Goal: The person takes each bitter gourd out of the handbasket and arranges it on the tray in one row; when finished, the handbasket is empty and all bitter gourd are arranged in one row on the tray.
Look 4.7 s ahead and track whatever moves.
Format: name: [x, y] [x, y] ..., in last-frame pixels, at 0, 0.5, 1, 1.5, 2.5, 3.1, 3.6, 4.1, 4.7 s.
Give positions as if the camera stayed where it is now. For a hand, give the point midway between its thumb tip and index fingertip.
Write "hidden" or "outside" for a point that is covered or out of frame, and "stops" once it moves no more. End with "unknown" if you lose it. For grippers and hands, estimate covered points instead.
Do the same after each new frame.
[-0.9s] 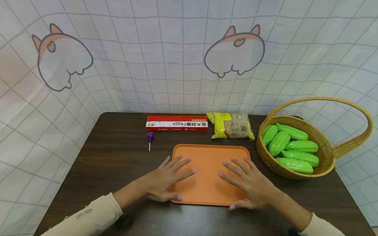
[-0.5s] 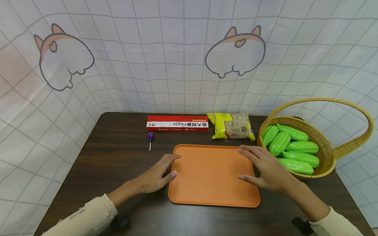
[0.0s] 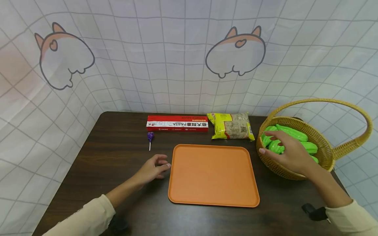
green bitter gourd: [276, 146] [276, 146] [276, 146] [276, 146] [277, 144] [278, 143] [278, 141] [284, 132] [287, 132]
left hand: [169, 159] [172, 164] [174, 165] stops
right hand: [259, 141] [273, 133] [277, 127] [280, 129] [277, 135] [277, 133] [276, 130] [284, 122] [286, 121]

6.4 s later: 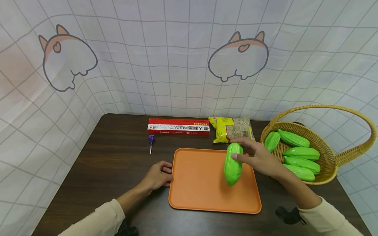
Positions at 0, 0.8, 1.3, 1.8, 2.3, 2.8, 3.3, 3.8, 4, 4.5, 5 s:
green bitter gourd: [233, 164] [218, 167] [205, 169] [199, 168] [194, 165] [187, 164] [183, 163] [179, 163] stops
right hand: [229, 147] [214, 151] [202, 153] [197, 154] [193, 151] [186, 149] [183, 149] [181, 149] [181, 149] [184, 147] [193, 144]

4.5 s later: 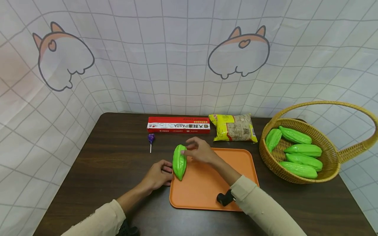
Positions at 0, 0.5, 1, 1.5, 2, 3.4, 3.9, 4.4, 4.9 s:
right hand: [184, 146] [194, 143] [211, 141] [227, 140] [247, 140] [276, 128] [273, 129] [271, 131] [270, 132]

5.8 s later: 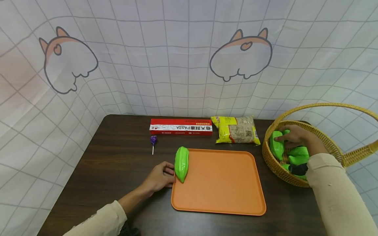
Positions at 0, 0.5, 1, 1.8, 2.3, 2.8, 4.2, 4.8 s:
green bitter gourd: [276, 145] [276, 145] [278, 146] [281, 140] [285, 141] [284, 142] [264, 156] [247, 162]
right hand: [273, 134] [272, 135] [273, 134] [276, 128] [280, 128] [278, 127] [257, 140] [239, 147]

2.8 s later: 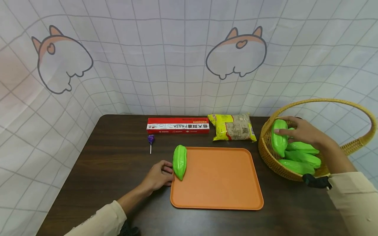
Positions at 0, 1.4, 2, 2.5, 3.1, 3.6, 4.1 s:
green bitter gourd: [279, 138] [261, 152] [245, 159] [231, 162] [220, 166] [213, 165] [207, 163]
right hand: [273, 124] [254, 136] [236, 144] [224, 148] [215, 152] [209, 152] [204, 149]

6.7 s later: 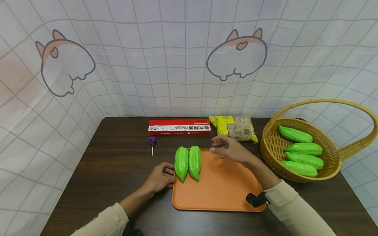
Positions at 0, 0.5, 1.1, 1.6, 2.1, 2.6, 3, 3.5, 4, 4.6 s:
right hand: [210, 144] [230, 139] [260, 135] [277, 135] [284, 142] [290, 146] [295, 152] [287, 149] [280, 150] [281, 151]

